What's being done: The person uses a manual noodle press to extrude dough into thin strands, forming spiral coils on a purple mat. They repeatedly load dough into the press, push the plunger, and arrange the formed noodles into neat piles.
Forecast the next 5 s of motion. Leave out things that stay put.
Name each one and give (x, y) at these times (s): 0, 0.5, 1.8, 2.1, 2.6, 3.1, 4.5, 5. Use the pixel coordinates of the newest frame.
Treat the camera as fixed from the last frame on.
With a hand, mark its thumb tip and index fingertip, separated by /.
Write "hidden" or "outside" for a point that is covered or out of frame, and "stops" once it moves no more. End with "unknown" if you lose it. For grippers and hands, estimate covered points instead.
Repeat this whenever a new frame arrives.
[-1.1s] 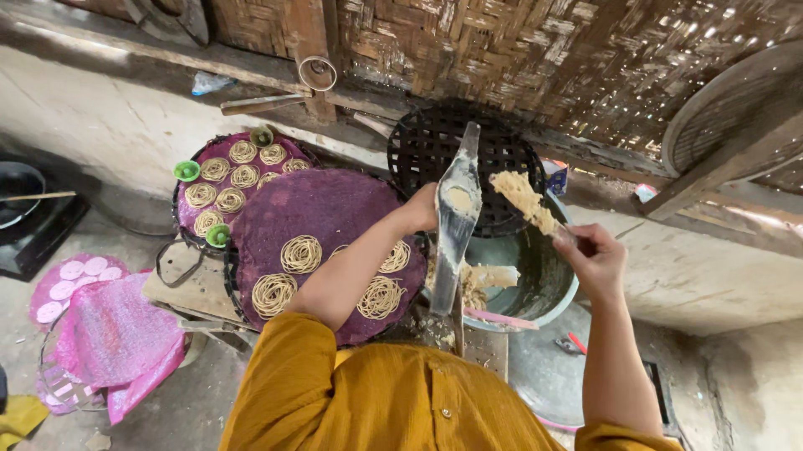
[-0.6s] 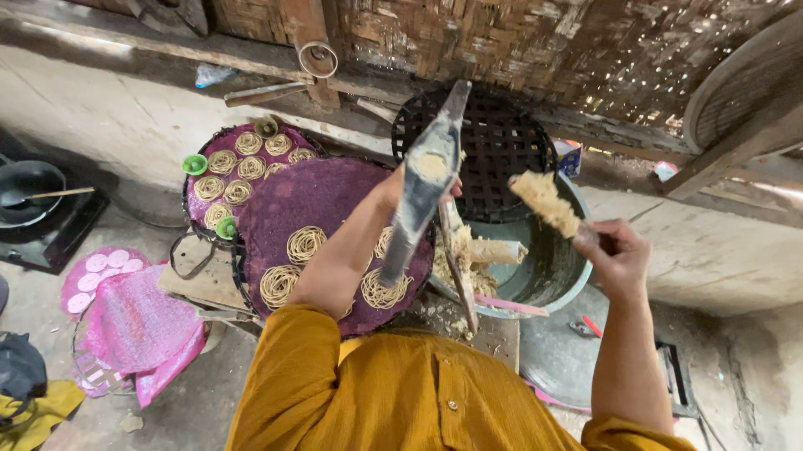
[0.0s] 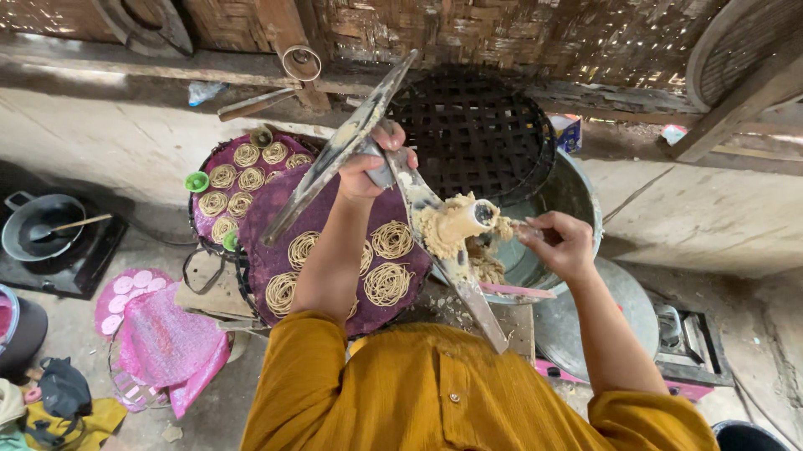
noodle press barrel with handles: (349, 140) (345, 130) (400, 232) (346, 188) (359, 186) (404, 214) (227, 329) (315, 276)
noodle press plunger with handles: (444, 228) (470, 191) (439, 122) (464, 167) (466, 254) (479, 198) (146, 352) (232, 318)
wooden dough spatula: (504, 227) (510, 221) (500, 196) (536, 260) hidden hidden (499, 261) (499, 261)
round tray with purple mat: (326, 241) (326, 241) (326, 241) (326, 241) (326, 241) (326, 241) (356, 236) (353, 240)
left hand: (377, 161)/(385, 146) (386, 139)/(384, 120) (422, 182)/(417, 181) (390, 161)/(375, 148) (397, 185)/(402, 161) (407, 233)/(401, 209) (238, 337)/(223, 294) (249, 301)/(229, 258)
right hand: (523, 236)/(533, 224) (540, 250)/(551, 240) (519, 232)/(531, 226) (487, 259)/(489, 255) (510, 254)/(450, 248) (477, 245)/(503, 176) (444, 292)/(441, 296) (441, 279)/(438, 281)

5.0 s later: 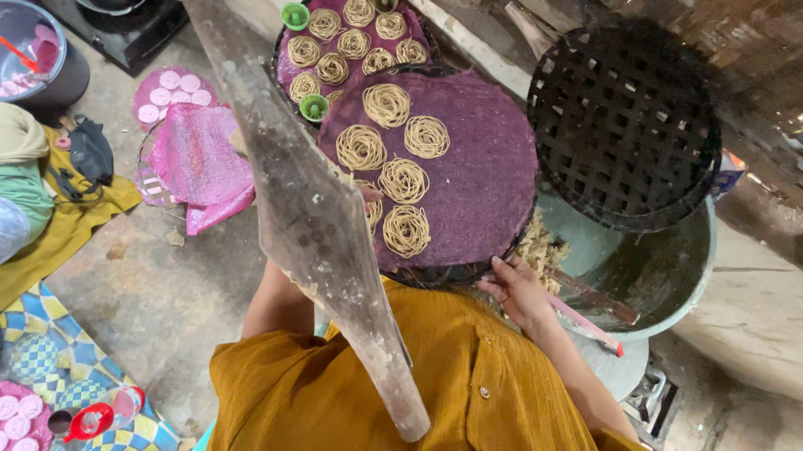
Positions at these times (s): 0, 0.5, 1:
noodle press barrel with handles: (406, 216) (491, 205) (539, 273)
noodle press plunger with handles: (314, 225) (570, 222) (641, 248)
left hand: (340, 219)/(333, 156) (478, 232)/(498, 173) (538, 179)/(617, 55)
right hand: (497, 260)/(492, 259) (578, 324)/(516, 250) (691, 342)/(549, 298)

